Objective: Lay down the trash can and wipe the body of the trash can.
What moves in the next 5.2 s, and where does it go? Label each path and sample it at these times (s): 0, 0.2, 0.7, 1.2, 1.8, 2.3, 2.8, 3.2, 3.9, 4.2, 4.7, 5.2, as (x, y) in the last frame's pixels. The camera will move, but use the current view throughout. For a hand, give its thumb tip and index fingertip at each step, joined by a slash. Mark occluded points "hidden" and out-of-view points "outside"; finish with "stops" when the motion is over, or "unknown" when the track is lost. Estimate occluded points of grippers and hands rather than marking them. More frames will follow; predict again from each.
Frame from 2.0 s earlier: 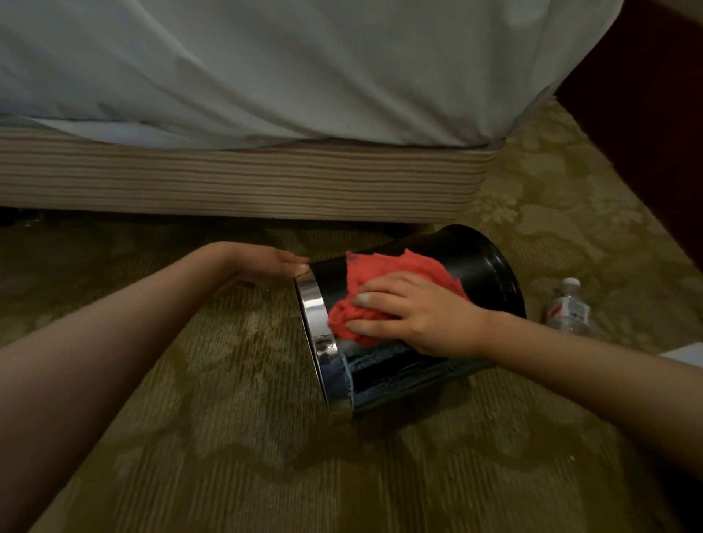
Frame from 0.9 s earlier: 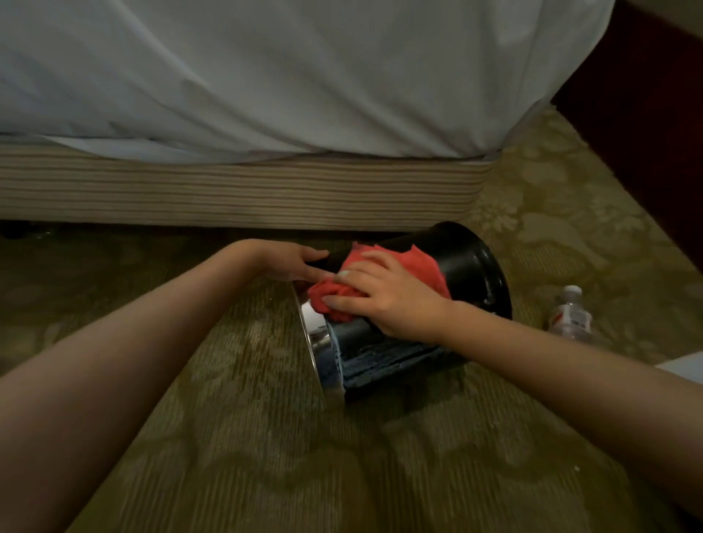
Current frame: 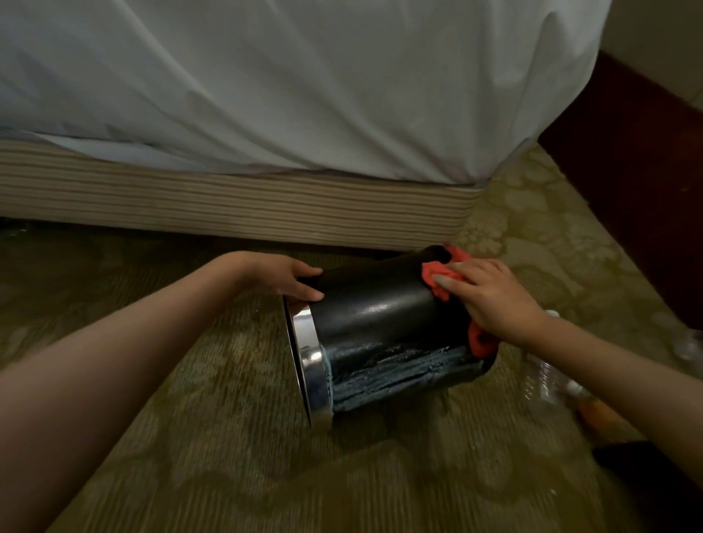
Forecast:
red cleaning cloth: (455, 288) (405, 287) (441, 289) (460, 288) (441, 284) (447, 285) (411, 301) (374, 285) (395, 285) (446, 281) (455, 277) (446, 302)
left hand: (321, 297)/(322, 269) (323, 297)/(324, 270) (320, 293)/(322, 267) (322, 290)/(324, 266) (321, 289)/(323, 266) (319, 290)/(323, 268) (320, 291)/(322, 269) (323, 289)/(322, 267) (323, 286)/(321, 266) (325, 282)/(320, 265) (324, 284)/(317, 268) (348, 285)/(351, 259)
right hand: (468, 299)/(441, 275) (384, 321)/(354, 302) (441, 303)/(421, 289) (462, 310)/(425, 298) (452, 311)/(410, 306) (454, 308)/(414, 303) (424, 334)/(390, 334) (373, 311)/(335, 301) (393, 316)/(361, 295) (407, 298)/(379, 276) (419, 291)/(395, 266) (445, 281)/(423, 255)

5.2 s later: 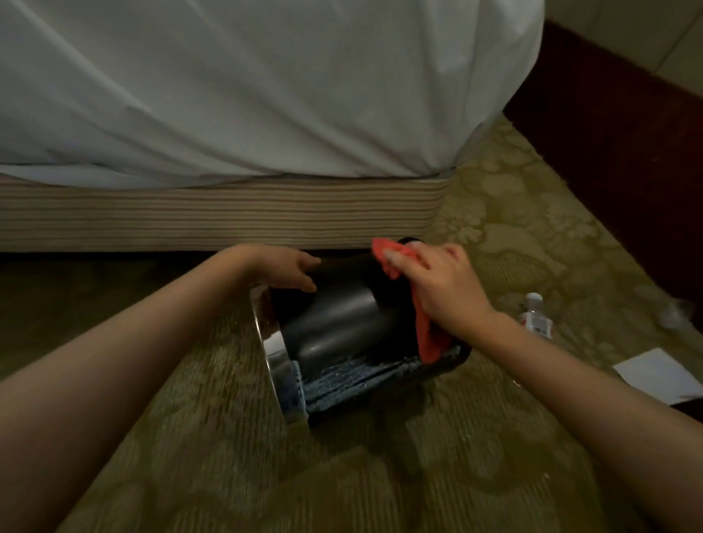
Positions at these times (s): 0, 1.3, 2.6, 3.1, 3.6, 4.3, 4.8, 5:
red cleaning cloth: (417, 297) (461, 297) (442, 283) (417, 247) (415, 245) (414, 247) (409, 241) (423, 259)
left hand: (318, 289)/(322, 262) (407, 297)/(390, 253) (405, 291)/(388, 245) stops
right hand: (414, 276)/(390, 251) (457, 286)/(432, 260) (458, 316)/(439, 286) (428, 255)/(413, 240) (429, 258)/(413, 241) (428, 260)/(412, 241) (420, 246)/(402, 232) (440, 279)/(422, 259)

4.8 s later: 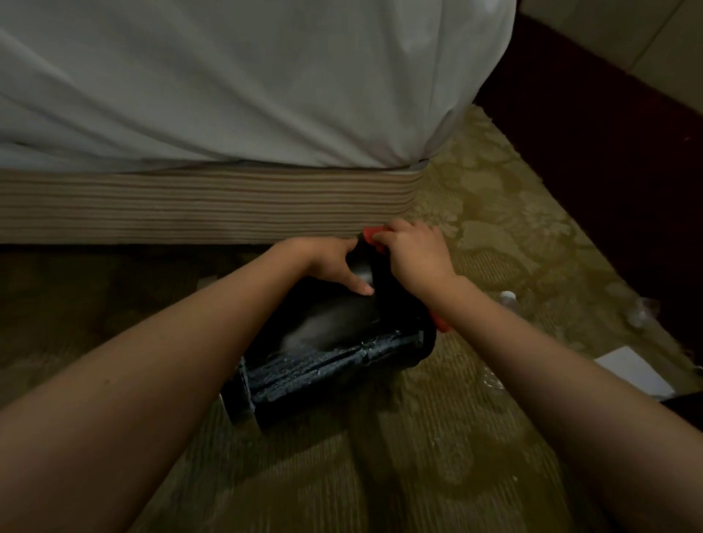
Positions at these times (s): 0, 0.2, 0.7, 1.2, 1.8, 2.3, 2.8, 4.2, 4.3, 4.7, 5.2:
red cleaning cloth: (376, 236) (390, 256) (409, 290) (326, 282) (300, 303) (294, 300) (286, 296) (322, 295) (291, 332) (294, 310) (302, 296)
left hand: (373, 289)/(361, 241) (373, 289)/(358, 237) (272, 306)/(265, 256) (229, 292)/(232, 269) (232, 293)/(234, 268) (232, 288)/(236, 268) (229, 283)/(231, 266) (229, 279)/(227, 271) (230, 282)/(228, 265) (229, 279)/(228, 266) (229, 274)/(232, 259)
right hand: (387, 242)/(369, 226) (407, 277)/(389, 256) (416, 293)/(398, 267) (278, 311)/(251, 285) (267, 358)/(230, 326) (264, 347)/(226, 318) (235, 329)/(201, 300) (293, 340)/(255, 314) (263, 392)/(228, 374) (267, 356)/(228, 330) (262, 306)/(231, 276)

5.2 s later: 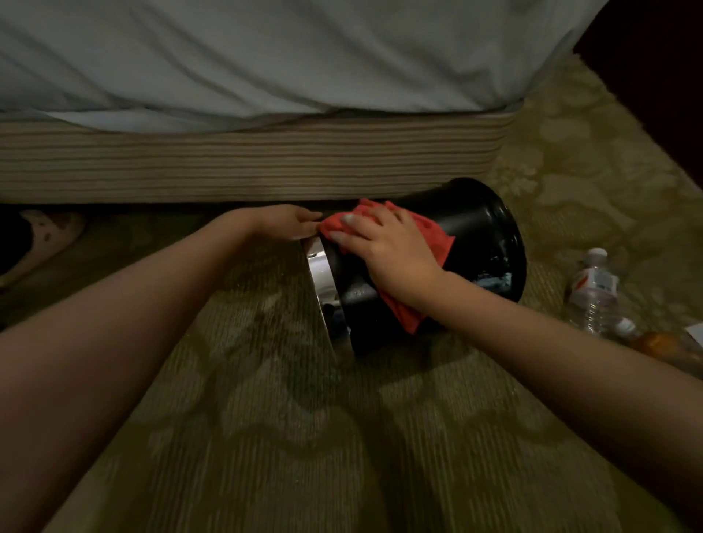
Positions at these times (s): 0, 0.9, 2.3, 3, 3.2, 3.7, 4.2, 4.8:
black trash can with chrome rim: (415, 269) (417, 278) (424, 283) (418, 284) (421, 281) (417, 280) (414, 268) (413, 272)
red cleaning cloth: (398, 244) (461, 232) (400, 235) (475, 232) (416, 223) (413, 237) (382, 269) (386, 252)
left hand: (325, 225)/(323, 213) (329, 238)/(327, 222) (326, 223)/(325, 238) (324, 224)/(324, 243) (323, 225)/(325, 239) (448, 239)/(428, 193) (377, 351)/(414, 292) (409, 299)/(423, 238)
right hand: (360, 254)/(331, 225) (402, 219)/(385, 198) (369, 268)/(329, 248) (429, 212)/(413, 198) (356, 232)/(326, 214) (483, 233)/(478, 203) (469, 215)/(463, 185) (468, 212)/(463, 185)

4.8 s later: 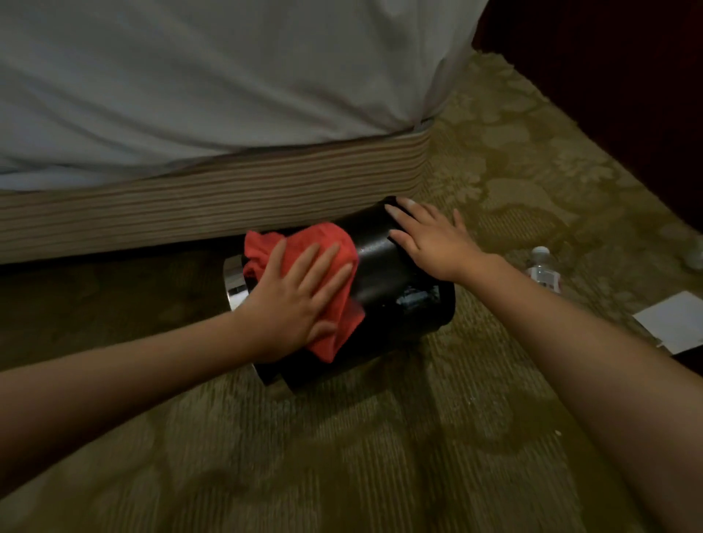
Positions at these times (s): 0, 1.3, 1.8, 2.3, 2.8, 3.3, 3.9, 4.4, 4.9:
black trash can with chrome rim: (342, 295) (336, 290) (333, 285) stops
red cleaning cloth: (308, 279) (260, 288) (253, 272) (263, 248) (321, 242) (351, 265) (372, 259) (373, 254) (375, 249)
left hand: (335, 323)/(343, 260) (287, 342)/(295, 274) (284, 302)/(279, 241) (303, 253)/(288, 213) (371, 252)/(347, 206) (374, 324)/(384, 265) (400, 309)/(411, 260) (414, 300)/(418, 240) (302, 234)/(287, 214)
right hand: (390, 229)/(386, 203) (388, 223)/(387, 201) (387, 222)/(387, 200) (385, 218)/(387, 200) (387, 211)/(393, 192) (385, 198)/(398, 181) (395, 187)/(404, 178) (402, 185)/(406, 181) (334, 263)/(337, 225)

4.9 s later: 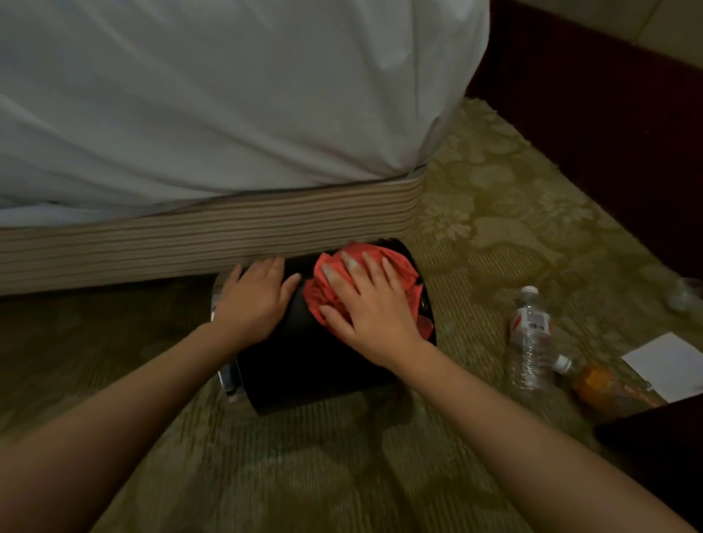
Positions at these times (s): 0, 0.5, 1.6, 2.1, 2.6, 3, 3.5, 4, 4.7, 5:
red cleaning cloth: (369, 292) (385, 296) (388, 299) (387, 308) (345, 323) (388, 308) (386, 332) (344, 334) (376, 314) (381, 304)
left hand: (295, 276)/(281, 254) (294, 279)/(282, 259) (294, 271)/(283, 262) (295, 269)/(291, 254) (296, 264)/(293, 253) (294, 264)/(293, 251) (290, 245)/(293, 252) (291, 241)/(298, 250) (296, 258)/(297, 243) (289, 298)/(275, 254)
right hand: (327, 307)/(330, 267) (348, 267)/(361, 250) (353, 281)/(362, 260) (365, 331)/(366, 294) (316, 356)/(312, 314) (367, 336)/(366, 297) (374, 369)/(353, 337) (343, 367)/(316, 340) (356, 333)/(344, 296) (343, 281)/(343, 251)

